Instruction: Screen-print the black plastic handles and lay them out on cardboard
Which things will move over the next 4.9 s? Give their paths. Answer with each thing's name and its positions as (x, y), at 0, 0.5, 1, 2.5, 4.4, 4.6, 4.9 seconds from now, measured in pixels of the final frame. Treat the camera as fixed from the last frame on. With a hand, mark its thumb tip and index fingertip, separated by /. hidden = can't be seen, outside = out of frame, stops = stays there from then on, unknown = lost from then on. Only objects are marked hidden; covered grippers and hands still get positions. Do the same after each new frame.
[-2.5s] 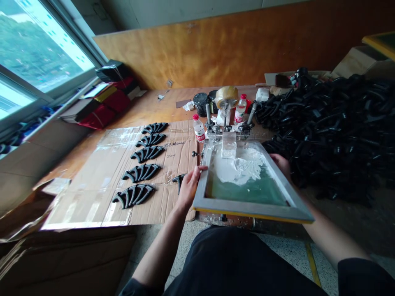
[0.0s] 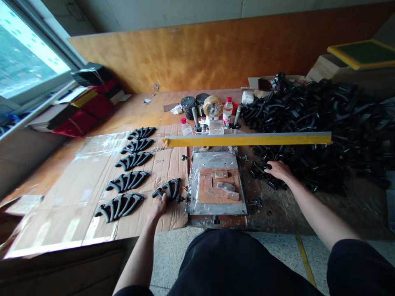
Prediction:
aluminium screen-printing frame: (235, 140) (239, 138) (232, 181) (244, 144) (240, 154) (232, 180) (227, 181)
ink-covered squeegee: (216, 127) (216, 127) (216, 127) (216, 127) (216, 127) (216, 127) (216, 157)
black plastic handle: (269, 168) (216, 181) hidden (156, 199) stops
right hand: (267, 169)/(268, 167) (221, 182)/(214, 177) (250, 157)/(248, 153) (237, 165)/(239, 167) (216, 190)/(213, 179) (250, 161)/(245, 160) (221, 160)/(220, 149)

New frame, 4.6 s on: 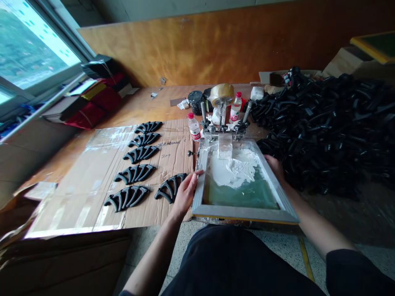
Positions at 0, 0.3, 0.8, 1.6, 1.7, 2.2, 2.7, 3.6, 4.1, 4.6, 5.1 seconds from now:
aluminium screen-printing frame: (238, 178) (232, 178) (232, 178) (253, 146) (253, 139) (242, 145) stops
ink-covered squeegee: (225, 146) (225, 153) (229, 177) (226, 126) stops
black plastic handle: (183, 180) (183, 180) (183, 180) (183, 180) (183, 180) (183, 180) (179, 177) (169, 158) (182, 123) stops
black plastic handle: (178, 183) (178, 183) (178, 183) (178, 183) (178, 183) (178, 183) (173, 181) (163, 160) (178, 124) stops
black plastic handle: (172, 187) (172, 187) (172, 187) (172, 187) (172, 187) (172, 187) (166, 185) (155, 161) (173, 124) stops
black plastic handle: (164, 192) (164, 192) (164, 192) (164, 192) (164, 192) (164, 192) (160, 189) (148, 165) (168, 125) stops
black plastic handle: hidden hidden hidden (228, 178) (226, 177) (157, 198) (153, 194) (142, 170) (162, 128) stops
left hand: (197, 176)/(202, 172) (206, 186)/(201, 177) (205, 186)/(203, 179) (185, 139)/(200, 140) (188, 141)/(201, 140) (167, 195)/(175, 199) unknown
right hand: (259, 159)/(253, 158) (228, 157)/(227, 146) (233, 181)/(227, 183) (244, 163)/(246, 164) (232, 178)/(235, 178) (178, 193)/(180, 189) (175, 185)/(180, 181) (179, 186)/(179, 180) (182, 192)/(182, 185) (176, 192)/(178, 182) (257, 172)/(250, 172)

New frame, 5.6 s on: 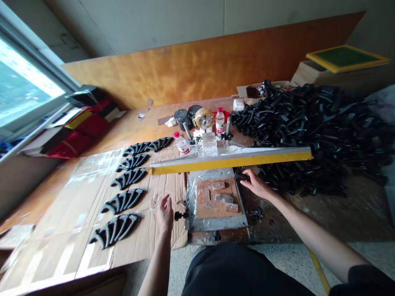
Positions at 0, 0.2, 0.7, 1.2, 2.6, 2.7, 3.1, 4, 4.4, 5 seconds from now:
aluminium screen-printing frame: (225, 158) (225, 158) (229, 157) (224, 195) (228, 155) (229, 154) (229, 154) (227, 176) (224, 192) (223, 192)
ink-covered squeegee: (209, 145) (209, 145) (209, 145) (209, 145) (209, 145) (209, 145) (209, 145) (209, 145) (212, 169) (209, 197)
black plastic handle: (243, 177) (219, 192) (216, 188) hidden (217, 193) (213, 193) (175, 195) (171, 204) (169, 209) (169, 209)
left hand: (169, 198)/(170, 195) (171, 186)/(173, 183) (172, 154)/(182, 157) (196, 198)/(192, 188) (170, 162)/(182, 159) (196, 181)/(204, 182) (183, 197)/(183, 204) (173, 173)/(186, 172) (197, 201)/(194, 193) (197, 201)/(195, 195)
right hand: (243, 179)/(241, 175) (225, 192)/(221, 190) (210, 211)/(204, 196) (225, 166)/(225, 154) (228, 180)/(232, 181) (220, 193)/(222, 194) (248, 184)/(242, 187) (226, 188)/(227, 191) (218, 171)/(216, 158) (221, 196)/(215, 197)

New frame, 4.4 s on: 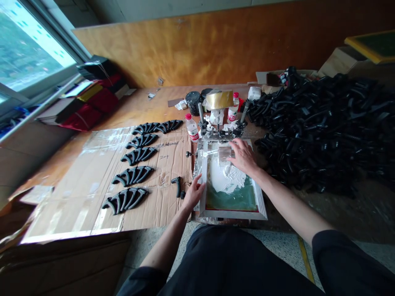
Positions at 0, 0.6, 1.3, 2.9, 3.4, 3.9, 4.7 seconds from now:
aluminium screen-printing frame: (231, 178) (231, 179) (246, 145) (244, 155) (231, 178) (232, 179) (248, 148)
ink-covered squeegee: (225, 154) (223, 178) (221, 132) (221, 132) (222, 154) (222, 180) (221, 126)
left hand: (205, 183)/(202, 176) (205, 183)/(202, 178) (189, 142)/(199, 140) (188, 150)/(201, 149) (205, 183)/(201, 174) (205, 183)/(202, 175) (186, 145)/(199, 143)
right hand: (229, 157)/(229, 144) (230, 181)/(224, 182) (255, 149)/(254, 153) (222, 189)/(218, 181) (224, 160)/(224, 150) (230, 182)/(222, 184) (251, 154)/(252, 158)

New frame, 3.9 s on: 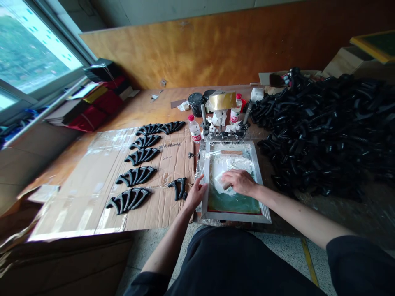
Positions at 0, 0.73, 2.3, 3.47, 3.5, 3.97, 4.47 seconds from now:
aluminium screen-printing frame: (234, 181) (251, 149) (256, 138) (234, 180) (233, 180) (234, 180) (255, 145)
ink-covered squeegee: (225, 182) (224, 128) (224, 128) (225, 184) (225, 189) (226, 178) (222, 127)
black plastic handle: hidden (229, 180) hidden (166, 191) stops
black plastic handle: hidden hidden (237, 178) hidden hidden hidden (226, 181)
left hand: (207, 184)/(204, 176) (189, 147)/(201, 144) unknown
right hand: (233, 184)/(225, 185) (253, 156)/(255, 159) (239, 179)/(240, 175) (233, 182)/(229, 186) (234, 184)/(229, 188) (227, 182)/(222, 179) (251, 154)/(251, 157)

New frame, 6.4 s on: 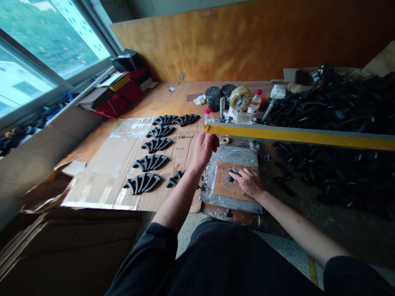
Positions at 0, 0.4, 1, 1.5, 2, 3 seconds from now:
aluminium screen-printing frame: (284, 136) (248, 181) (244, 179) (244, 179) (285, 148) (261, 134)
ink-covered squeegee: (245, 119) (245, 119) (240, 183) (240, 167) (244, 122) (244, 122)
black plastic handle: (235, 176) hidden hidden hidden (239, 174) (166, 186)
left hand: (209, 127)/(219, 134) (213, 172)/(216, 170) (217, 181)/(215, 174) (217, 179)/(214, 172) (208, 134)/(219, 137) (174, 184)/(177, 193)
right hand: (237, 179)/(229, 174) (282, 162)/(278, 159) (246, 181)/(238, 184) (238, 173)/(232, 167) (271, 157)/(271, 159) (189, 181)/(194, 178)

